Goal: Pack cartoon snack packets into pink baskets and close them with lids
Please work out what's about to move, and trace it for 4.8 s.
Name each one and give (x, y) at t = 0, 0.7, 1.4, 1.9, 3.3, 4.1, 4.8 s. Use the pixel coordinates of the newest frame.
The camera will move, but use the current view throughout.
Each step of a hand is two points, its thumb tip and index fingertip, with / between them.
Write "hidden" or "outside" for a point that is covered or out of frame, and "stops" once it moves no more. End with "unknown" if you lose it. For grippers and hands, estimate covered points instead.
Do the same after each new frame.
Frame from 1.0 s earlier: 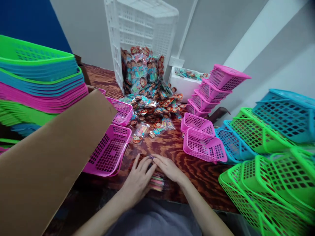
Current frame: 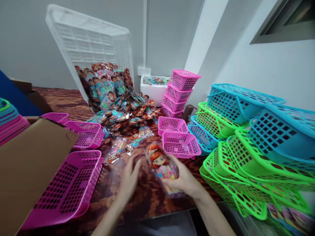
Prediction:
pink plastic basket: (181, 145) (160, 179) (157, 180) (159, 180) (158, 174) (159, 172) (157, 172)
stack of cartoon snack packets: (163, 169) (159, 179) (154, 177) (155, 179) (154, 175) stops
right hand: (162, 181)/(162, 155) (159, 187)/(152, 173) (158, 177)/(154, 166) (159, 180)/(149, 169) (162, 174)/(157, 165) (160, 183)/(163, 185) (161, 173)/(160, 176)

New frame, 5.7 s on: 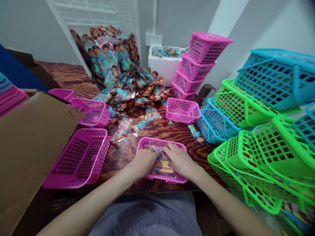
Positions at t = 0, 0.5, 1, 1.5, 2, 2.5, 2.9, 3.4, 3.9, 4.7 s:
pink plastic basket: (161, 161) (161, 161) (161, 161) (161, 161) (161, 161) (161, 165) (184, 135) (187, 129) stops
pink plastic basket: (183, 111) (183, 111) (182, 109) (156, 90) (164, 99) (181, 105) stops
stack of cartoon snack packets: (161, 163) (163, 163) (159, 156) (159, 156) (159, 156) (159, 161) (180, 135) (185, 128) stops
stack of cartoon snack packets: hidden hidden hidden hidden hidden hidden (131, 142) (134, 142) (134, 165) (133, 174)
green cartoon snack packet: hidden hidden hidden hidden hidden hidden (145, 126) (142, 128) (162, 146) (162, 162)
left hand: (152, 159)/(156, 158) (154, 159)/(158, 158) (170, 118)/(174, 113) (148, 90)/(142, 94) (155, 100)/(152, 104) (159, 114)/(163, 109) (130, 155)/(133, 152) (134, 147)/(136, 138) (134, 170)/(135, 163) (137, 166)/(137, 163)
right hand: (171, 160)/(164, 156) (172, 146)/(168, 145) (185, 128)/(189, 123) (158, 111)/(163, 108) (173, 114)/(171, 118) (182, 154)/(183, 142) (197, 140)/(203, 130) (149, 126)/(148, 119) (162, 147)/(166, 140) (165, 162)/(170, 161)

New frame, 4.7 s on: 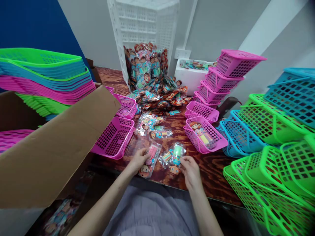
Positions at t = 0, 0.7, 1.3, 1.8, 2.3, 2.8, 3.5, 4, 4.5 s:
green cartoon snack packet: (177, 158) (167, 150) (158, 151) hidden hidden hidden hidden hidden hidden
left hand: (155, 155)/(153, 154) (153, 159)/(154, 162) (152, 165)/(152, 168) (150, 165)/(152, 167) (150, 161)/(152, 161) (150, 164)/(154, 161) (149, 164)/(153, 162) (148, 164)/(153, 160) (148, 161)/(151, 158)
right hand: (180, 158)/(183, 159) (168, 151)/(172, 146) (167, 154)/(165, 155) (163, 140)/(158, 135) (152, 127)/(152, 132) (148, 125)/(149, 121) (160, 127)/(153, 124) (153, 142)/(153, 138) (151, 141)/(154, 142)

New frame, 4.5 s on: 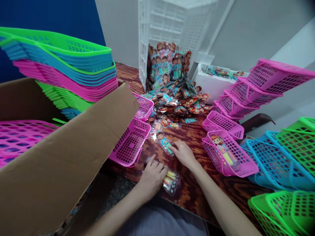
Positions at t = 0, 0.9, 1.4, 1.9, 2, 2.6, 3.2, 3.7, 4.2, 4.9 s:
stack of cartoon snack packets: (162, 177) (163, 176) (163, 175) (167, 167) (169, 163) (166, 162) (161, 167) (162, 168) (162, 168) (163, 164)
teal cartoon snack packet: hidden (156, 134) (160, 152) hidden hidden hidden hidden hidden hidden hidden
pink cartoon girl snack packet: hidden hidden hidden hidden hidden hidden (168, 125) (167, 135) (169, 135) (168, 140)
left hand: (164, 175)/(167, 170) (162, 177)/(167, 168) (161, 173)/(165, 170) (168, 171)/(173, 154) (169, 170)/(172, 152) (164, 168)/(168, 150) (158, 171)/(167, 160) (160, 172)/(168, 161) (160, 173)/(169, 161) (163, 168)/(168, 162)
right hand: (168, 150)/(170, 152) (156, 129)/(155, 130) (169, 158)/(164, 142) (176, 159)/(169, 160) (183, 155)/(174, 157) (183, 151)/(176, 151) (177, 125)/(173, 126) (170, 141)/(172, 137) (169, 137)/(171, 139) (171, 149)/(172, 130)

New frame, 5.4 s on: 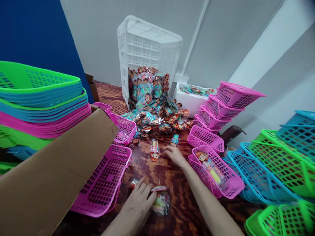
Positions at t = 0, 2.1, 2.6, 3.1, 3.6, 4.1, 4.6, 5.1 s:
stack of cartoon snack packets: (150, 198) (151, 193) (151, 192) (151, 191) (153, 215) (154, 218) stops
handful of cartoon snack packets: hidden (163, 128) (159, 128) (163, 137) (156, 151) stops
green cartoon boy snack packet: hidden hidden hidden hidden hidden (153, 163) (155, 174) (147, 176)
right hand: (166, 152)/(164, 152) (168, 122)/(165, 126) (164, 120)/(163, 122) (163, 134)/(164, 135) (145, 165)/(146, 166) (158, 159)/(154, 150) (161, 177)/(159, 173) (156, 182)/(151, 179)

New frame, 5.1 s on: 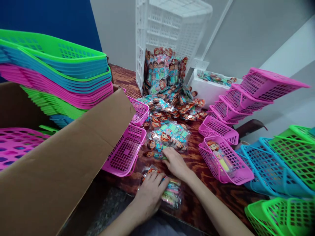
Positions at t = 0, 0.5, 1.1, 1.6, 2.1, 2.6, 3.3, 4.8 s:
green cartoon boy snack packet: (158, 155) (162, 165) hidden hidden hidden hidden hidden hidden
left hand: (160, 197)/(170, 180) (163, 192)/(169, 180) (163, 192)/(169, 179) (163, 195)/(169, 176) (166, 196)/(169, 176) (166, 195)/(171, 178) (165, 194)/(172, 172) (165, 195)/(172, 172)
right hand: (167, 161)/(162, 158) (172, 172)/(168, 167) (169, 151)/(168, 153) (175, 137)/(173, 135) (177, 135)/(174, 135) (167, 159)/(164, 162) (170, 145)/(165, 141) (171, 146)/(169, 148)

